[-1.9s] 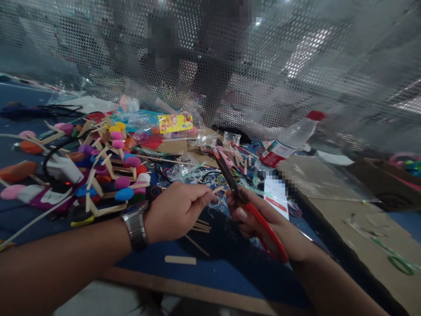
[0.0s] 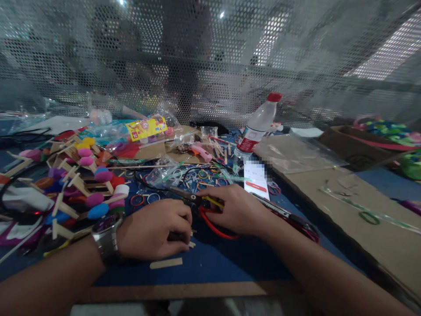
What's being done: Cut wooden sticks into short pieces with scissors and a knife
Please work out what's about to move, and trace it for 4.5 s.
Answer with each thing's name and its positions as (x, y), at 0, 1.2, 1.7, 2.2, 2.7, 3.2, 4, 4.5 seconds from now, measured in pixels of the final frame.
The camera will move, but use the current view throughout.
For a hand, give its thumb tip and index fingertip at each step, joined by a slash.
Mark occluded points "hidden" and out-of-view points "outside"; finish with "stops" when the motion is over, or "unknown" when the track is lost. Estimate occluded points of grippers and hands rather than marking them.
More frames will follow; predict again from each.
red-handled scissors: (204, 205) (200, 183) (162, 162) (196, 160) (207, 183) (215, 194) (216, 195) (221, 191)
long thin wooden stick: (158, 166) (158, 166) (151, 170) (165, 160) (157, 187) (142, 189) (148, 202) (157, 244)
left hand: (188, 244)/(187, 249) (199, 249)/(181, 248) (195, 248)/(175, 246) (193, 232)/(177, 237) (178, 187)/(177, 204) (168, 186)/(174, 199) (179, 198)/(194, 201) (194, 218)/(202, 220)
right hand: (209, 209)/(195, 196) (182, 190)/(190, 181) (158, 163)/(159, 157) (178, 164)/(188, 152) (187, 200)/(201, 178) (215, 198)/(194, 188) (205, 202)/(197, 195) (200, 197)/(204, 188)

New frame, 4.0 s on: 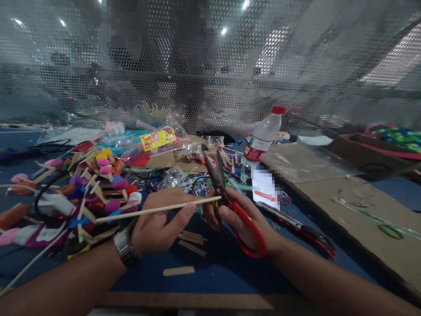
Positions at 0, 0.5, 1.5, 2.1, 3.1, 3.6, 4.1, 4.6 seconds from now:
red-handled scissors: (228, 204) (233, 199) (224, 201) (226, 213) (222, 217) stops
long thin wooden stick: (161, 209) (170, 251) (176, 213) (182, 211) stops
left hand: (193, 205)/(208, 208) (207, 225)/(215, 228) (194, 189)/(199, 189) (198, 198)/(202, 208) (195, 195)/(197, 209) (195, 197)/(190, 215) (197, 196)/(199, 206) (196, 196)/(199, 208)
right hand: (219, 210)/(209, 203) (213, 205)/(215, 197) (208, 202)/(205, 187) (209, 219)/(203, 212) (204, 225)/(196, 208) (205, 223)/(198, 209) (205, 222)/(198, 210) (204, 221)/(196, 204)

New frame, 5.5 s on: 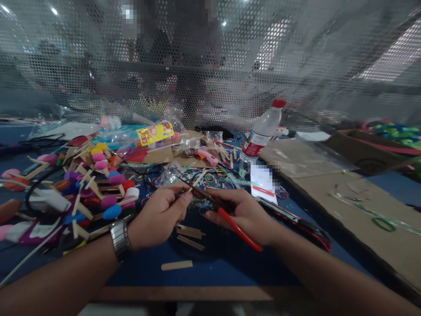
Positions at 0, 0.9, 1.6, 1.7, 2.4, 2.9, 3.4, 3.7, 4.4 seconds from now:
long thin wooden stick: (177, 206) (174, 208) (175, 206) (173, 206) (170, 204) (170, 206) (168, 212) (169, 223) (170, 219)
left hand: (194, 191)/(194, 203) (200, 194)/(193, 189) (193, 187)/(188, 208) (192, 184)/(190, 198) (192, 176)/(184, 177) (186, 174)/(182, 172) (179, 172)/(176, 177) stops
right hand: (203, 215)/(193, 200) (200, 218)/(200, 211) (202, 225)/(198, 206) (203, 226)/(196, 202) (202, 219)/(191, 194) (204, 217)/(192, 193) (207, 222)/(192, 198) (209, 229)/(191, 205) (211, 227)/(193, 205)

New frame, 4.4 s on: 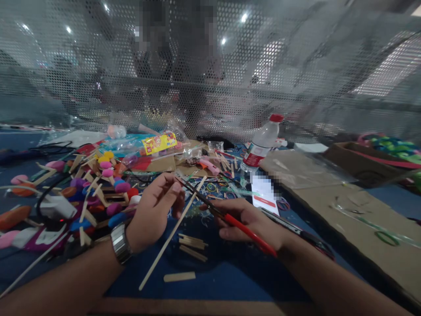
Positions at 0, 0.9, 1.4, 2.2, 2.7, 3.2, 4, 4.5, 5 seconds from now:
long thin wooden stick: (176, 227) (175, 228) (174, 228) (178, 213) stops
left hand: (186, 181)/(183, 188) (179, 187)/(175, 187) (178, 188)/(176, 188) (195, 191)/(190, 204) (197, 192)/(196, 199) (194, 192)/(197, 197) (191, 192)/(195, 192) (194, 194)/(198, 195) (195, 195)/(201, 203)
right hand: (216, 237)/(197, 214) (214, 237)/(197, 212) (214, 237)/(196, 211) (213, 226)/(199, 202) (212, 225)/(200, 202) (212, 225)/(200, 202) (212, 223)/(201, 199) (211, 225)/(199, 202) (208, 228)/(199, 207)

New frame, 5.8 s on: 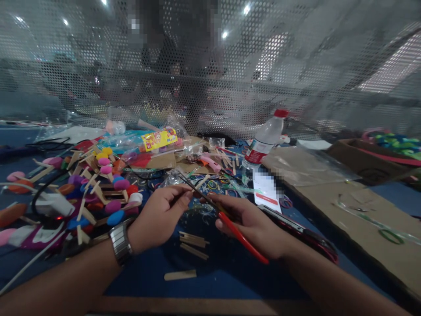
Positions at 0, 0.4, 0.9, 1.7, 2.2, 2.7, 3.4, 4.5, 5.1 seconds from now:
left hand: (194, 192)/(196, 207) (195, 190)/(202, 193) (195, 191)/(203, 193) (193, 191)/(202, 196) (194, 191)/(200, 199) (198, 190)/(195, 185) (190, 180)/(191, 189) (194, 184)/(194, 193) (196, 185)/(195, 193)
right hand: (210, 222)/(199, 201) (209, 222)/(197, 202) (210, 222)/(199, 203) (209, 222)/(199, 205) (209, 222)/(197, 204) (209, 222)/(197, 203) (208, 227)/(196, 209) (215, 238)/(197, 217) (218, 238)/(199, 218)

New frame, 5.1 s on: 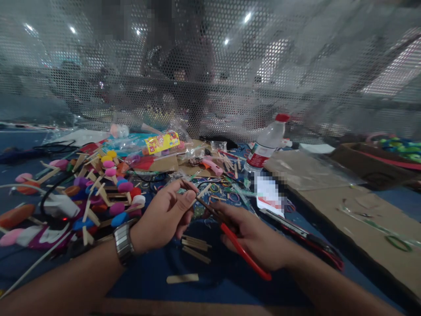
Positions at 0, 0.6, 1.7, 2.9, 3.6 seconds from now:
red-handled scissors: (223, 226) (224, 227) (228, 225) (225, 216) (221, 220)
long thin wooden stick: (183, 214) (184, 215) (185, 214) (189, 205) (185, 209)
left hand: (199, 188)/(198, 196) (198, 188)/(197, 196) (204, 200)/(194, 220) (206, 198)/(191, 224) (205, 203)/(200, 220)
right hand: (221, 241)/(202, 221) (221, 240)/(205, 224) (222, 238)/(215, 226) (231, 236)/(221, 220) (228, 239)/(209, 221)

